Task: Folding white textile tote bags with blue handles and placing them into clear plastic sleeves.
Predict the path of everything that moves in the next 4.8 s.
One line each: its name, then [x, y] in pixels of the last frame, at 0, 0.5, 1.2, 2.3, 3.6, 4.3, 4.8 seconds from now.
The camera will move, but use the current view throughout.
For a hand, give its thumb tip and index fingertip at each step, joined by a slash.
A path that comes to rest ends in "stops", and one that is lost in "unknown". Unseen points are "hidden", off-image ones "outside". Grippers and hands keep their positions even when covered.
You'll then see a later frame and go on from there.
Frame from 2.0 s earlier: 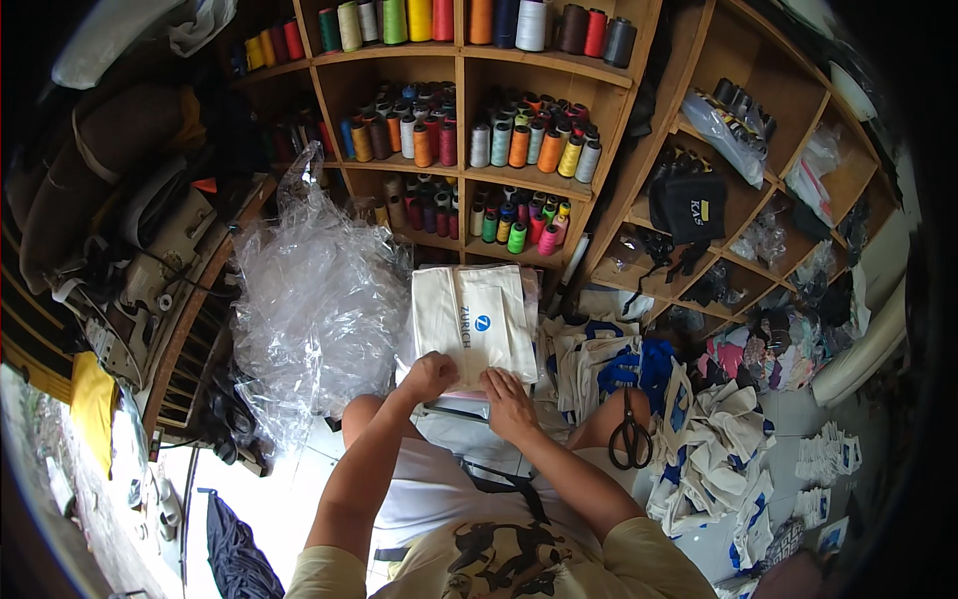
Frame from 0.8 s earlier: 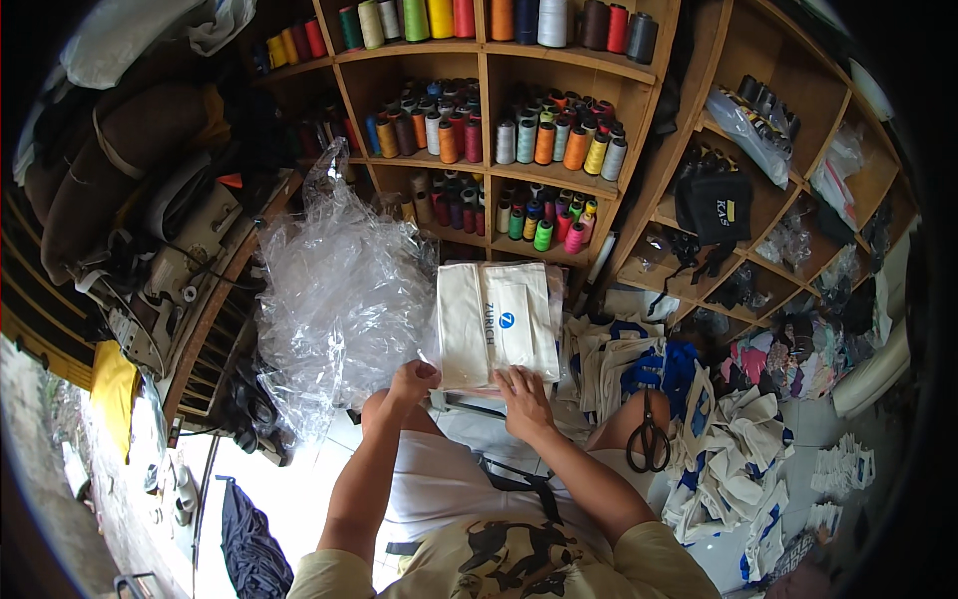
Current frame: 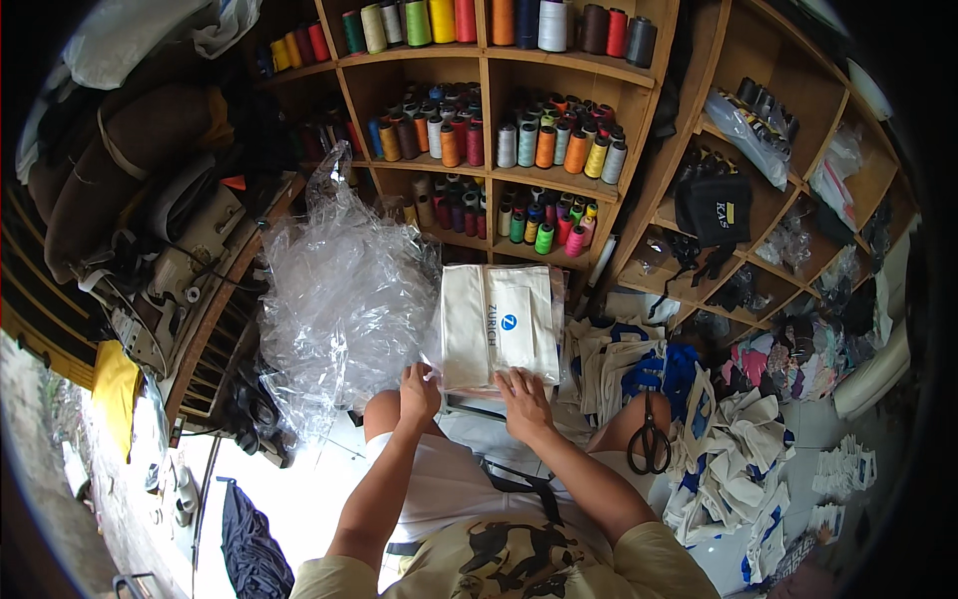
left hand: [434, 378]/[431, 374] [470, 409]/[459, 382] [476, 405]/[481, 372] [443, 380]/[442, 388] [503, 404]/[504, 373] [543, 398]/[548, 364] [446, 388]/[436, 368]
right hand: [512, 402]/[500, 375] [511, 405]/[499, 373] [511, 410]/[495, 377] [555, 371]/[558, 375] [567, 364]/[566, 371] [562, 362]/[558, 371] [530, 337]/[541, 322]

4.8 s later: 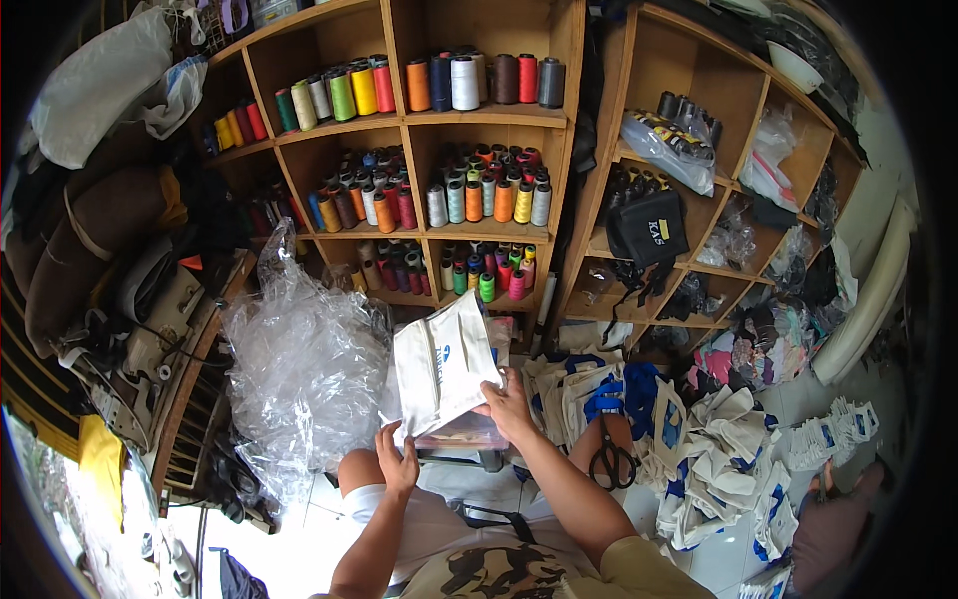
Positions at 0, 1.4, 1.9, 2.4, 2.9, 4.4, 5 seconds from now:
folded white tote in clear sleeve: [445, 364] [449, 375] [636, 364] [682, 567] [647, 581] hidden hidden
white Zurich tote with blue handles: hidden hidden hidden hidden hidden [555, 374] [474, 380]
left hand: [410, 442]/[397, 424] [446, 443]/[444, 416] [441, 446]/[437, 419] [435, 438]/[431, 414] [451, 442]/[456, 425] [513, 403]/[510, 371] [429, 458]/[440, 394]
right hand: [481, 384]/[491, 369] [481, 402]/[486, 386] [683, 425]/[688, 397] [716, 559]/[725, 557] [631, 560]/[634, 556] [649, 382]/[660, 353] [583, 439]/[585, 421]

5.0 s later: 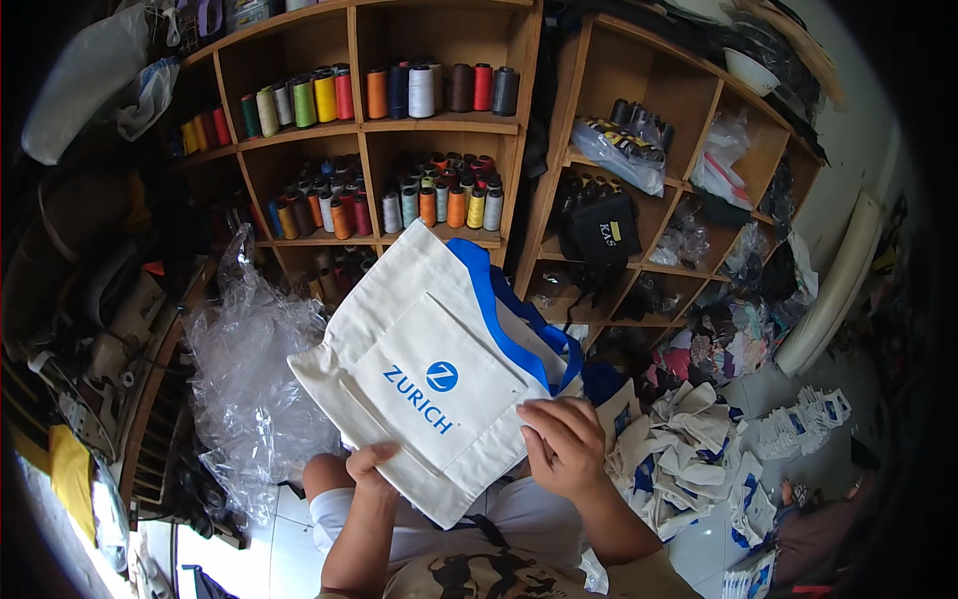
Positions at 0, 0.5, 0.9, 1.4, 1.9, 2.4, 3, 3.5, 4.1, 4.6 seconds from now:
white Zurich tote with blue handles: [425, 374] [405, 384] [392, 397] [388, 401] [338, 402] [351, 406] [370, 409] stops
black scissors: hidden hidden hidden hidden hidden [562, 452] [533, 454] [531, 449] stops
left hand: [386, 455]/[394, 392] [357, 472]/[365, 400] [347, 476]/[355, 398] [347, 472]/[361, 381] [303, 472]/[306, 390] [313, 469]/[321, 393] [318, 466]/[337, 389] [320, 463]/[338, 382] [320, 466]/[337, 383] [335, 455]/[349, 370]
right hand: [537, 428]/[536, 409] [505, 416]/[511, 404] [493, 434]/[495, 424] [479, 440]/[484, 435] [515, 437]/[520, 434] [568, 452]/[579, 438] [554, 474]/[538, 437] [556, 471]/[535, 434] [556, 464]/[536, 432] [559, 460]/[536, 430]

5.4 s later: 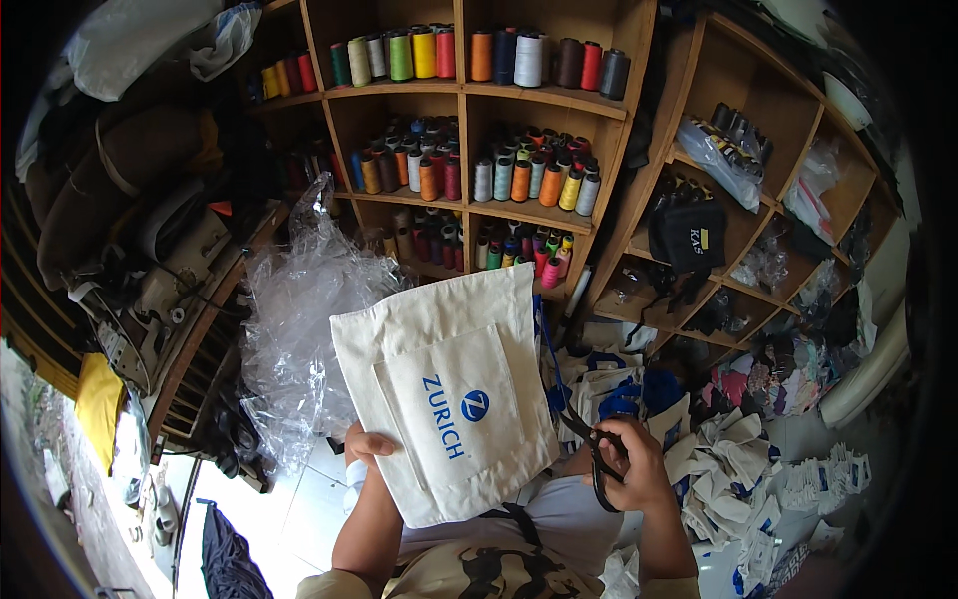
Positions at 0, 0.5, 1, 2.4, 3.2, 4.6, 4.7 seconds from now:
white Zurich tote with blue handles: [449, 395] [452, 393] [458, 387] [519, 408] [516, 427] [549, 452] [549, 452]
black scissors: [596, 443] [613, 434] [595, 436] [582, 399] [596, 396] [683, 445] [683, 445]
left hand: [382, 448]/[409, 369] [378, 439]/[409, 359] [379, 425]/[409, 361] [519, 456]/[519, 405] [469, 380]/[497, 384] [444, 396]/[456, 379] [443, 394]/[455, 380]
right hand: [584, 479]/[604, 431] [595, 459]/[616, 420] [572, 461]/[588, 425] [536, 415]/[567, 384] [568, 406]/[588, 377] [649, 455]/[672, 437] [650, 455]/[674, 438]

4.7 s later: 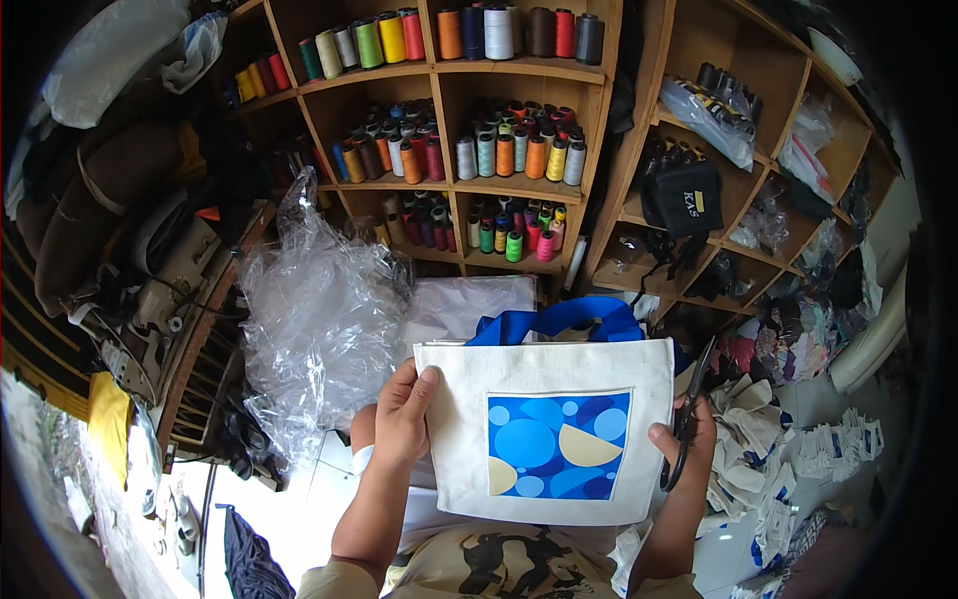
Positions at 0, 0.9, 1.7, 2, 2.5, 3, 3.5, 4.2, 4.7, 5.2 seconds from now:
white Zurich tote with blue handles: [545, 428] [531, 423] [552, 386] [551, 397] [544, 387] [545, 388] [549, 391] [414, 319] [420, 289] [439, 413]
black scissors: [687, 415] [660, 422] [671, 390] [665, 393] [656, 410] [666, 416] [669, 416] [640, 422] [624, 444] [622, 455]
left hand: [432, 375]/[444, 359] [418, 357]/[432, 350] [446, 424]/[456, 389] [466, 411]/[453, 376] [506, 434]/[521, 399] [483, 438]/[516, 394] [488, 456]/[518, 400] [374, 376]/[380, 352] [380, 354]/[370, 330] [397, 383]/[390, 356]
right hand: [653, 427]/[677, 408] [623, 438]/[646, 413] [644, 387]/[657, 375] [643, 389]/[655, 380] [631, 403]/[646, 397] [639, 406]/[657, 403] [643, 407]/[662, 403] [622, 447]/[643, 417] [621, 459]/[636, 446] [620, 458]/[636, 443]

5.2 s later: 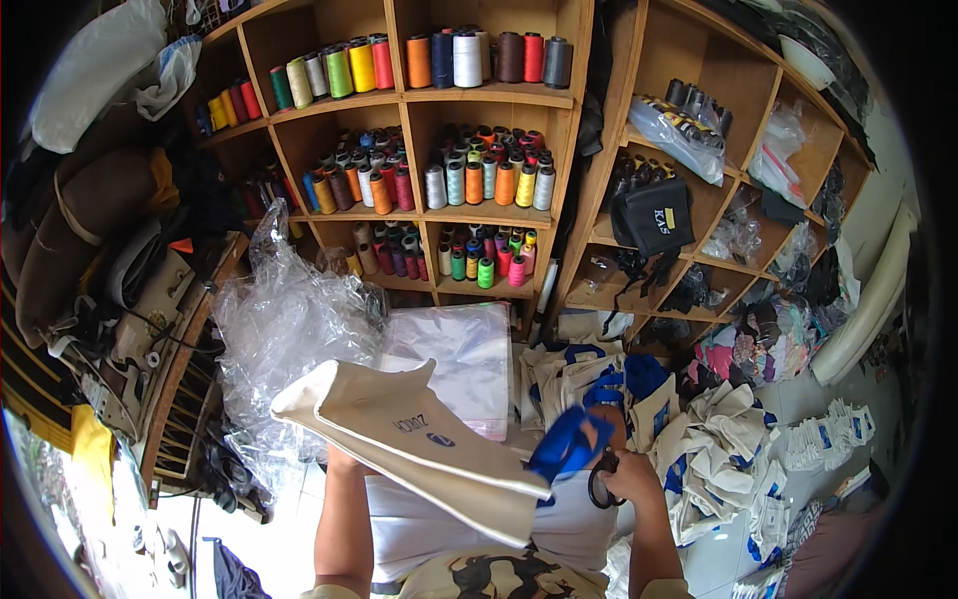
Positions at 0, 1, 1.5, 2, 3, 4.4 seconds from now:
white Zurich tote with blue handles: [419, 446] [410, 415] [438, 376] [443, 395] [464, 399] [475, 455]
left hand: [375, 419]/[367, 392] [410, 477]/[410, 453] [421, 399]/[413, 372] [411, 429]/[423, 438] [367, 419]/[382, 426] [403, 415]/[422, 423]
right hand: [603, 476]/[618, 460] [428, 505]/[439, 488] [433, 418]/[442, 404] [438, 433]/[440, 437] [560, 353]/[565, 356] [488, 446]/[468, 437]

